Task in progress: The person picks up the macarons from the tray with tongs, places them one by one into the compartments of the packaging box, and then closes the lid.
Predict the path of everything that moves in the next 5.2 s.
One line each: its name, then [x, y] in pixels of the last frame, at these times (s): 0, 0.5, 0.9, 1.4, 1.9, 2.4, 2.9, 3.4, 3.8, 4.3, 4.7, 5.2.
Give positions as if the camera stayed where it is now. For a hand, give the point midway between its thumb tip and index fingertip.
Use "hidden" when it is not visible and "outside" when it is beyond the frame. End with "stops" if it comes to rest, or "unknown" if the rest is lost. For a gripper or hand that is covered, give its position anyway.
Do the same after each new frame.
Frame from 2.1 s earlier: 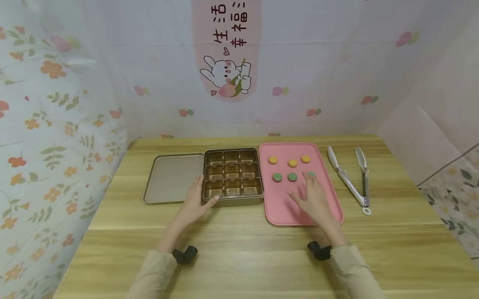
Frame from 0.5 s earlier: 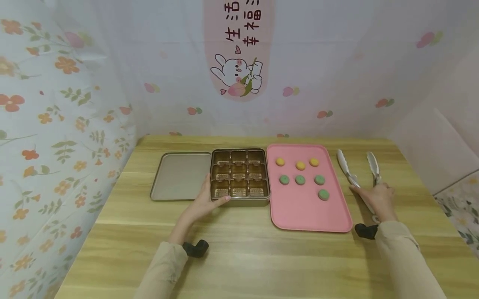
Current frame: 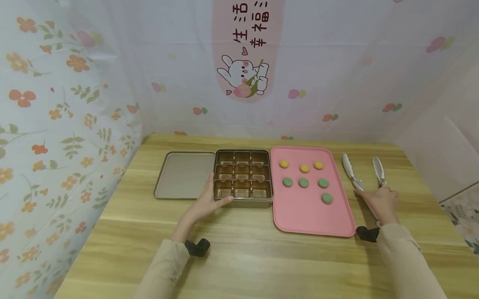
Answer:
metal tongs with white tips: [368, 182] [373, 183] [368, 180] [358, 176] [355, 176] [355, 176] [355, 176] [352, 174] [341, 173] [328, 176] [315, 179] [308, 183]
yellow macaron: [319, 165] [319, 165] [319, 165] [319, 165] [319, 165] [318, 164] [319, 163] [316, 161] [304, 159] [288, 165] [274, 174] [263, 191]
right hand: [373, 193] [376, 197] [375, 188] [369, 182] [364, 180] [362, 183] [364, 181] [363, 180] [354, 179] [340, 179] [328, 183] [322, 185]

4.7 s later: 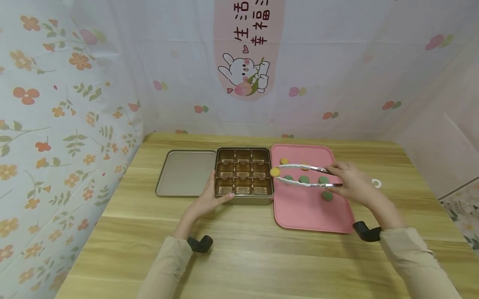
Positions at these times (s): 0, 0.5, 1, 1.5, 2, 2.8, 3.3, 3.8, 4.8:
metal tongs with white tips: [315, 176] [308, 180] [318, 175] [338, 173] [337, 175] [338, 174] [331, 174] [315, 172] [280, 183]
yellow macaron: [275, 172] [264, 188] [260, 190] stops
yellow macaron: [305, 168] [305, 168] [305, 168] [305, 168] [305, 168] [306, 163] [298, 162] [279, 164] [246, 183]
right hand: [329, 180] [322, 182] [332, 179] [349, 178] [349, 180] [350, 179] [345, 177] [328, 177] [293, 186]

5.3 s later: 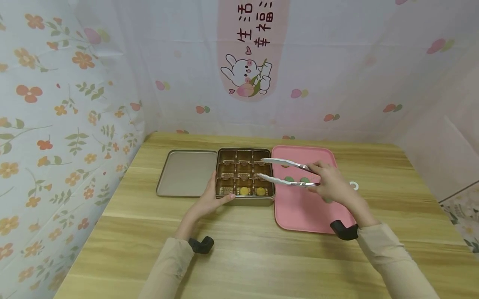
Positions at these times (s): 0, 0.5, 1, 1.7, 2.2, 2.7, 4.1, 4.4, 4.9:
metal tongs with white tips: [296, 174] [316, 171] [315, 172] [315, 170] [317, 171] [305, 172] [264, 183] [281, 177] [314, 182]
yellow macaron: [285, 164] [285, 164] [285, 164] [286, 163] [285, 162] [270, 163] [222, 191] [227, 191] [227, 191]
right hand: [310, 178] [329, 176] [329, 177] [325, 176] [327, 178] [318, 177] [277, 186] [296, 182] [327, 186]

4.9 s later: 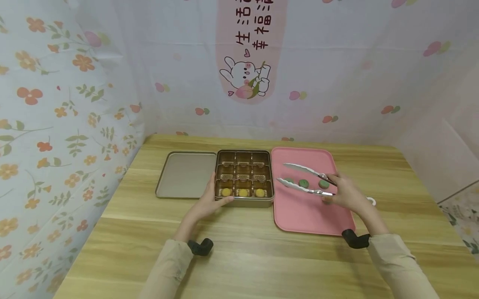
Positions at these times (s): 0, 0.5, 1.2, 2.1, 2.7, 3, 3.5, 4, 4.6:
metal tongs with white tips: [313, 183] [316, 186] [318, 186] [319, 185] [320, 183] [319, 178] [310, 171] [298, 169] [308, 168]
green macaron: [288, 182] [288, 182] [288, 182] [289, 183] [288, 180] [286, 175] [275, 168] [264, 169] [261, 178]
right hand: [326, 187] [328, 191] [331, 189] [334, 188] [335, 186] [334, 181] [324, 175] [312, 172] [323, 173]

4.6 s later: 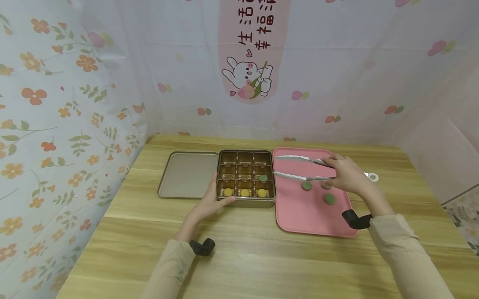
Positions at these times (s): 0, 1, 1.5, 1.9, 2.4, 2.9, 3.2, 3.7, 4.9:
metal tongs with white tips: [310, 169] [338, 186] [339, 186] [332, 178] [299, 167] [276, 167] [289, 165] [346, 182] [357, 185]
green macaron: [306, 185] [307, 185] [307, 184] [296, 177] [266, 169] [247, 171] [244, 177] stops
right hand: [325, 173] [353, 189] [353, 189] [345, 181] [312, 169] [290, 168] [304, 168] [360, 184] [375, 189]

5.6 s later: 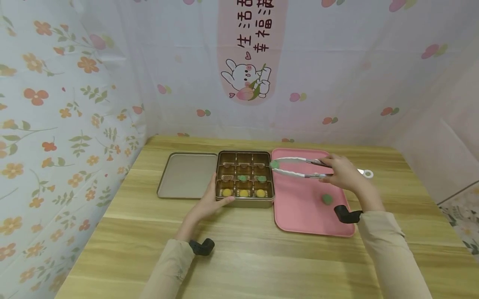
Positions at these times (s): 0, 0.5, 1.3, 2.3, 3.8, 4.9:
metal tongs with white tips: [308, 168] [272, 165] [265, 164] [352, 196] [338, 182] [292, 156]
green macaron: [274, 164] [241, 166] [225, 178] stops
green macaron: [327, 199] [327, 199] [327, 199] [327, 199] [303, 176] [262, 156]
right hand: [322, 170] [286, 166] [278, 164] [369, 201] [353, 185] [304, 157]

